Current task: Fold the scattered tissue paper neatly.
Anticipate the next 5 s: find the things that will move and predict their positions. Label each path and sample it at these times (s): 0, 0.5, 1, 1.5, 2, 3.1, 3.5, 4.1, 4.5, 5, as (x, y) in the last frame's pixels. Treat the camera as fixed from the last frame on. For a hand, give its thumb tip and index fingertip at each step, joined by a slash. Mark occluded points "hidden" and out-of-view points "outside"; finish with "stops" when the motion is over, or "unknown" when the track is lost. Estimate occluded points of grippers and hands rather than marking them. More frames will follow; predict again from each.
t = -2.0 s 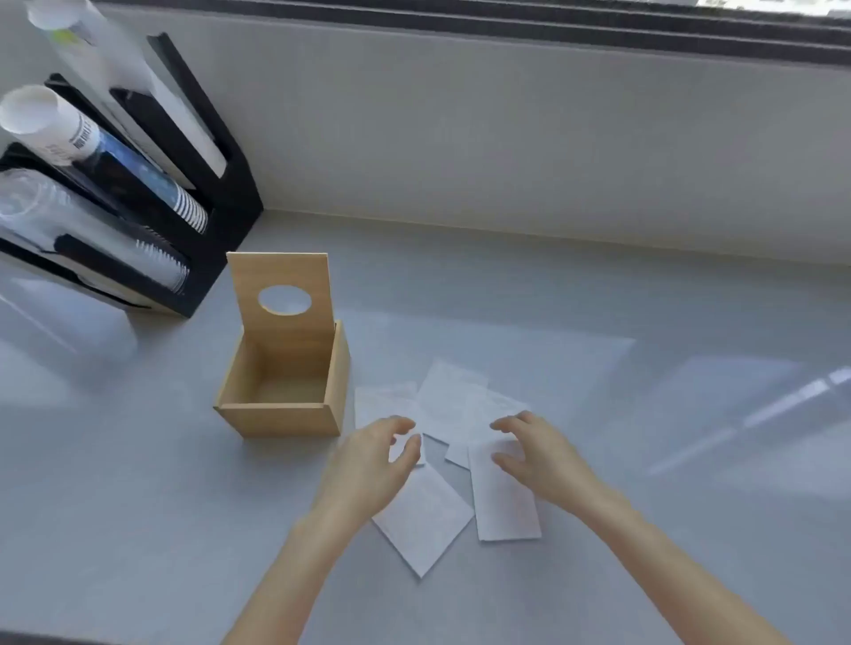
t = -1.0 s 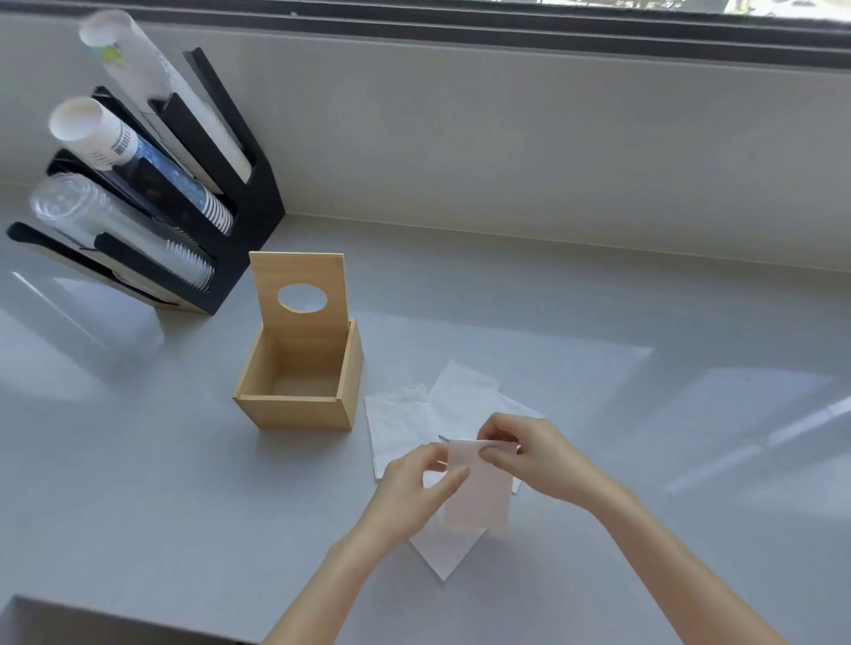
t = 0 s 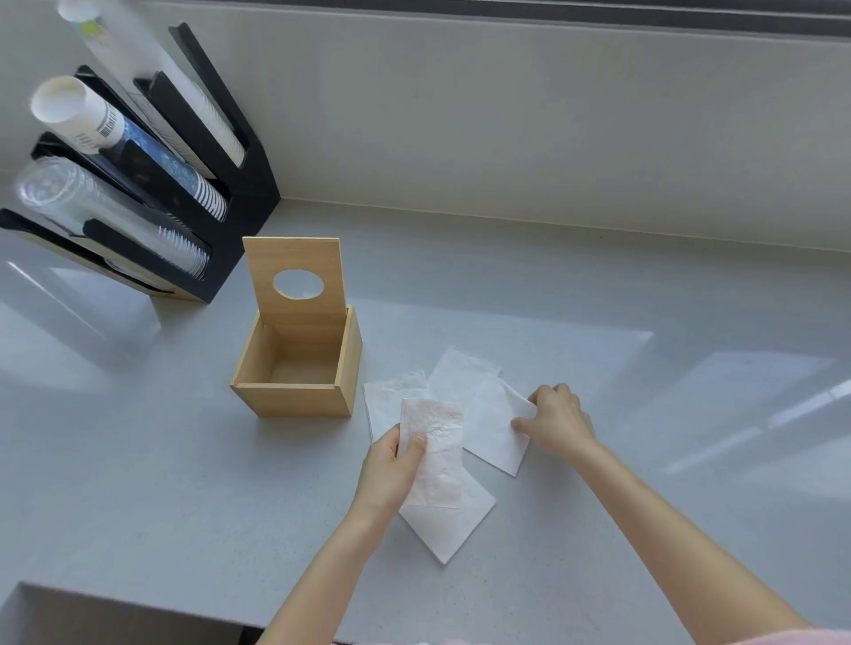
white tissue: (497, 427) (496, 427) (450, 454) (444, 463) (406, 463) (408, 465) (392, 506) hidden hidden hidden
white tissue: (447, 519) (447, 519) (447, 519) (447, 519) (447, 519) (493, 437) (428, 460) (418, 471) (396, 464) (384, 464)
left hand: (422, 428)/(437, 434) (408, 431)/(422, 447) (424, 427)/(448, 431) (418, 429)/(443, 432) (385, 441)/(405, 434) (387, 440)/(408, 433) (395, 439)/(429, 434) (399, 458)/(421, 444) (381, 455)/(398, 442) (372, 454)/(388, 439)
right hand: (518, 420)/(530, 407) (522, 417)/(520, 406) (463, 404)/(443, 403) (456, 423)/(451, 422) (465, 455)/(472, 446) (507, 427)/(508, 416) (448, 463)/(448, 448) (435, 469)/(436, 461) (455, 382)/(458, 373) (452, 394)/(454, 386)

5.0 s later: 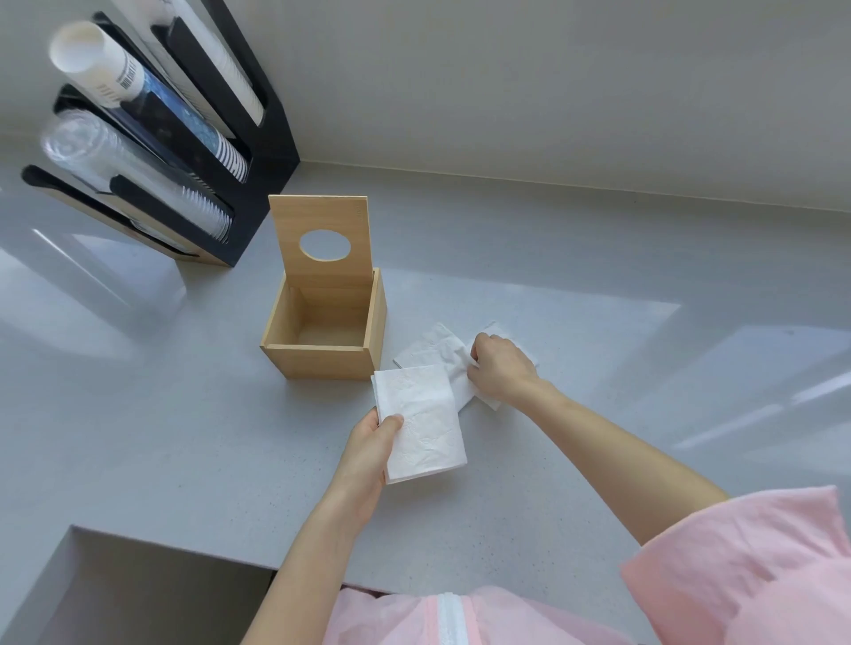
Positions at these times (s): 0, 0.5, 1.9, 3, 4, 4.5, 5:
white tissue: (440, 356) (500, 345) (467, 440) (455, 427) (450, 454) hidden hidden
white tissue: (503, 342) (503, 342) (503, 342) (502, 366) (474, 428) (466, 435) (403, 423)
left hand: (401, 416)/(417, 402) (412, 418)/(434, 406) (424, 414)/(444, 408) (416, 415)/(435, 405) (424, 399)/(458, 401) (422, 407)/(448, 408) (406, 410)/(427, 399)
right hand: (479, 360)/(480, 353) (497, 342)/(495, 341) (471, 443)/(466, 437) (524, 377)/(525, 360) (477, 433)/(467, 424) (472, 438)/(469, 435) (441, 423)/(442, 425)

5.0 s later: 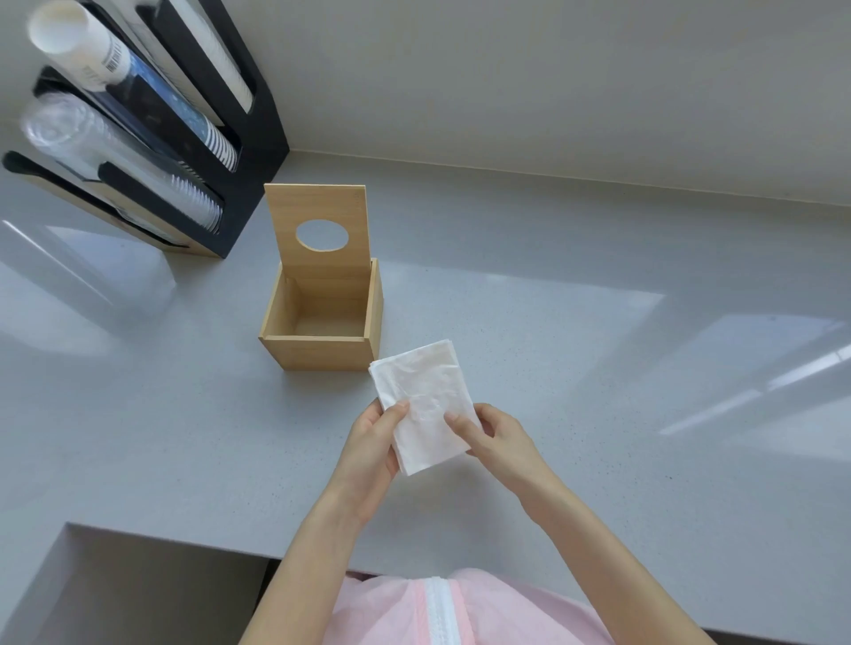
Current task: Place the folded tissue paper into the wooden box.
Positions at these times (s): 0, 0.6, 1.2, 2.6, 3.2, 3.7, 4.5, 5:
white tissue: (425, 406) (350, 375) (303, 352) (331, 320) (332, 315) (327, 314) (327, 323) (327, 323)
left hand: (410, 398)/(430, 388) (321, 358)/(332, 350) (261, 331)/(273, 334) (287, 304)/(300, 299) (314, 315)/(287, 334) (312, 311)/(289, 335) (260, 387)/(267, 338) (249, 505)/(248, 442)
right hand: (444, 411)/(445, 413) (385, 381)/(391, 373) (351, 344)/(345, 337) (367, 311)/(361, 316) (324, 326)/(365, 358) (330, 326)/(350, 359) (317, 391)/(334, 341) (316, 509)/(333, 443)

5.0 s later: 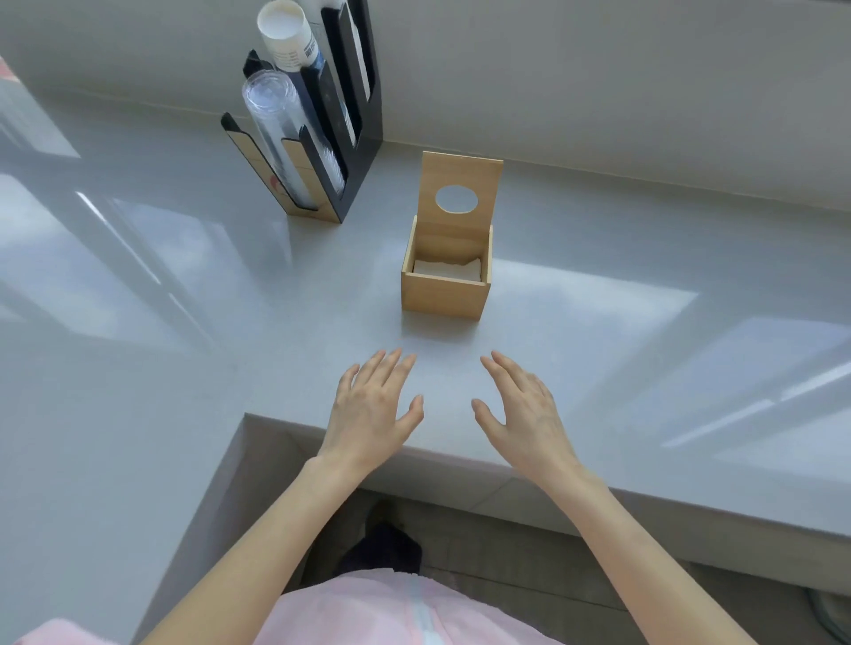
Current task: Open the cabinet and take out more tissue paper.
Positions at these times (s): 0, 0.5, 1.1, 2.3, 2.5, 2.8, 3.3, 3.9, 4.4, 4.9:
white cabinet door: (406, 479) (406, 479) (406, 479) (409, 476) (407, 480) (404, 496) (346, 525) (296, 549) (282, 547) (241, 523)
left hand: (418, 391)/(410, 347) (418, 508)/(407, 449) (374, 551)/(366, 480) (427, 491)/(423, 441) (427, 498)/(422, 448) (422, 528)/(416, 491) (374, 595)/(360, 566) outside/(276, 608) outside/(257, 611) outside/(290, 587)
right hand: (474, 394)/(482, 349) (482, 514)/(480, 457) (443, 559)/(448, 495) (480, 504)/(481, 458) (482, 524)/(480, 469) (470, 580)/(463, 523) outside/(390, 628) outside outside outside/(353, 623)

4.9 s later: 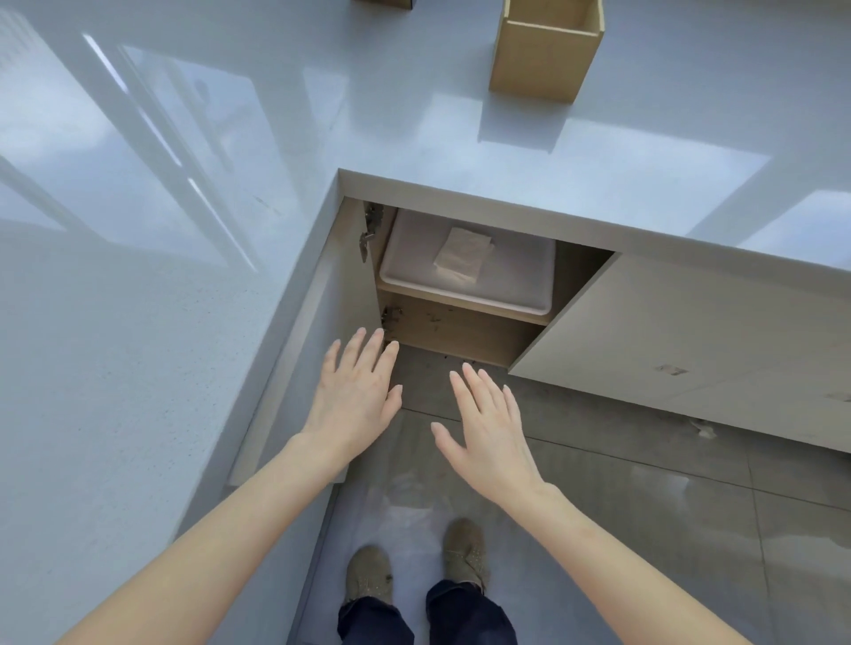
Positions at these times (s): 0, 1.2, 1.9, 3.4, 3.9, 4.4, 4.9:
stack of white tissues: (463, 254) (463, 254) (463, 254) (466, 289) (458, 309) (452, 269) (486, 197)
left hand: (401, 376)/(393, 329) (446, 285)/(430, 250) (449, 281)/(436, 258) (454, 271)/(454, 282) (454, 295)/(455, 305) (446, 248)/(449, 251) (451, 165)/(461, 178)
right hand: (438, 415)/(454, 363) (467, 309)/(484, 273) (479, 283)/(491, 271) (466, 293)/(462, 292) (461, 303)/(463, 308) (471, 284)/(467, 274) (519, 177)/(521, 162)

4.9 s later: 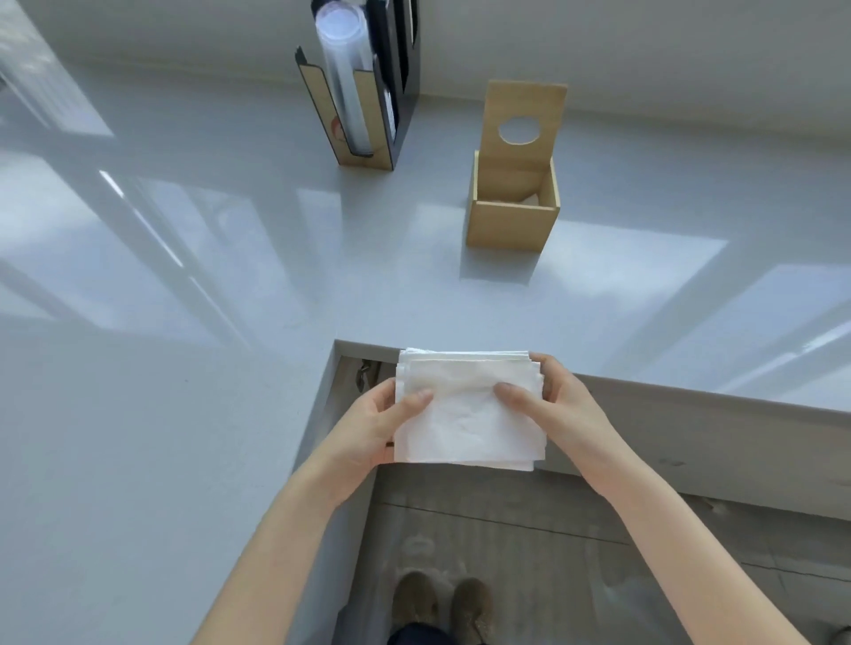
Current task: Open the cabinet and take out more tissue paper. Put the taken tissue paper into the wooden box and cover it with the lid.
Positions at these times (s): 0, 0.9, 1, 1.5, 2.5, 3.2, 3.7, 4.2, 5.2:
stack of white tissues: (469, 408) (519, 269) (542, 233) (582, 155) (536, 131) (519, 146) (528, 145) stops
left hand: (436, 390)/(446, 380) (480, 270)/(481, 268) (493, 247)/(496, 246) (515, 180)/(524, 191) (493, 163)/(475, 170) (491, 177)/(481, 173) (504, 171)/(499, 159) (499, 196)/(493, 193) (498, 186)/(504, 184)
right hand: (497, 383)/(498, 359) (552, 288)/(533, 294) (564, 264)/(550, 266) (586, 197)/(573, 200) (555, 168)/(558, 165) (546, 183)/(536, 177) (546, 177)/(534, 171) (547, 190)/(533, 189) (538, 175)/(520, 185)

